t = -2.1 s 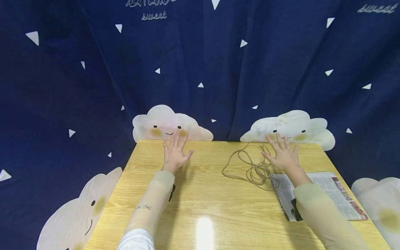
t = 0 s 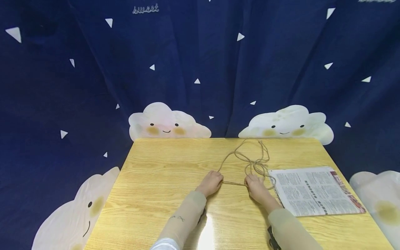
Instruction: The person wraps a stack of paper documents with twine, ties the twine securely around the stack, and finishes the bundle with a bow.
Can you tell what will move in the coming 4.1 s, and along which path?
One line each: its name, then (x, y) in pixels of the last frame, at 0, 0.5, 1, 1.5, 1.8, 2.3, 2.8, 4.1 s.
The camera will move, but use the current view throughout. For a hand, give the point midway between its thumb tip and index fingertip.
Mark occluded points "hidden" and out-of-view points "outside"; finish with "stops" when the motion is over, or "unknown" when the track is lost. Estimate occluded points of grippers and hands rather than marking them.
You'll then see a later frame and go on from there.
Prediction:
brown twine: (250, 164) (246, 171) (238, 169) (228, 175) (223, 177) (218, 175) (221, 174) (215, 195)
left hand: (223, 182) (211, 179) (191, 179) (174, 179) (168, 180) (168, 179) (206, 172) (157, 171)
right hand: (248, 186) (252, 185) (259, 187) (261, 188) (262, 188) (263, 191) (246, 184) (280, 177)

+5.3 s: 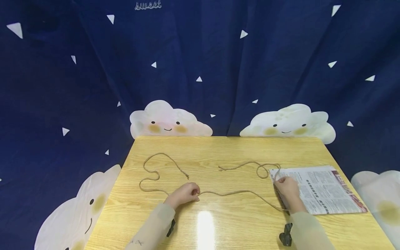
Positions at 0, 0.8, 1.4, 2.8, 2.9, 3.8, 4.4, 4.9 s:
left hand: (201, 196) (177, 185) (175, 187) (170, 186) (171, 183) (180, 171) (159, 171) (183, 176)
right hand: (280, 184) (271, 180) (254, 202) (269, 192) (269, 192) (269, 193) (269, 193) (263, 181)

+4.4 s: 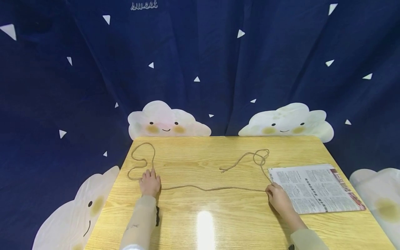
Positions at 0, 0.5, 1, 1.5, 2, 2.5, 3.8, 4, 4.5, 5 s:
left hand: (158, 171) (182, 177) (192, 192) (190, 192) (187, 191) (170, 189) (199, 182) (221, 184) (259, 191) (275, 191)
right hand: (268, 192) (262, 181) (237, 169) (246, 168) (246, 182) (259, 190) (289, 188) (306, 198) (328, 210) (324, 208)

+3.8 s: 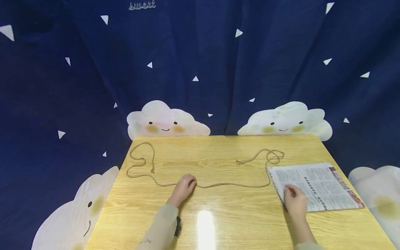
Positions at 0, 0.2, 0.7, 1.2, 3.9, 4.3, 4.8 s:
brown twine: (210, 185) (175, 182) stops
stack of folded newspapers: (314, 186) (314, 186) (314, 186) (313, 186) (280, 189) (257, 185) (231, 181)
left hand: (199, 182) (220, 183) (259, 190) (274, 189) (259, 181) (237, 181) (213, 183)
right hand: (288, 187) (305, 197) (327, 208) (323, 206) (300, 200) (280, 190) (253, 183)

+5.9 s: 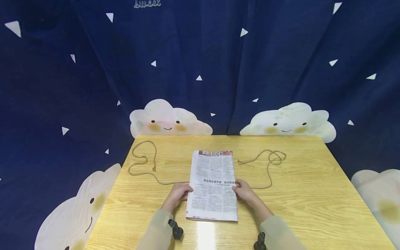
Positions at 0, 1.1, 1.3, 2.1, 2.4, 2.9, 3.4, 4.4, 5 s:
brown twine: (176, 183) (176, 183) (176, 183) (176, 183) (176, 183) (176, 183) (181, 171) (176, 180) (192, 152)
stack of folded newspapers: (212, 184) (214, 184) (214, 184) (219, 175) (219, 171) stops
left hand: (195, 188) (196, 187) (198, 186) (204, 176) (204, 173) (200, 170) (169, 173) (175, 178) (195, 156)
right hand: (234, 184) (235, 184) (234, 187) (238, 179) (237, 175) stops

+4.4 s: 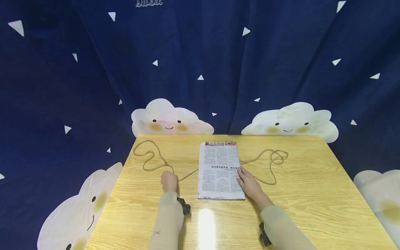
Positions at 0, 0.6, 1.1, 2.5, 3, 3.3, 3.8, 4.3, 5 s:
brown twine: (178, 179) (195, 151) (222, 158) (217, 164) (216, 165) (217, 165) (218, 162) (221, 165) (227, 165)
left hand: (176, 177) (196, 155) (223, 166) (204, 171) (205, 173) stops

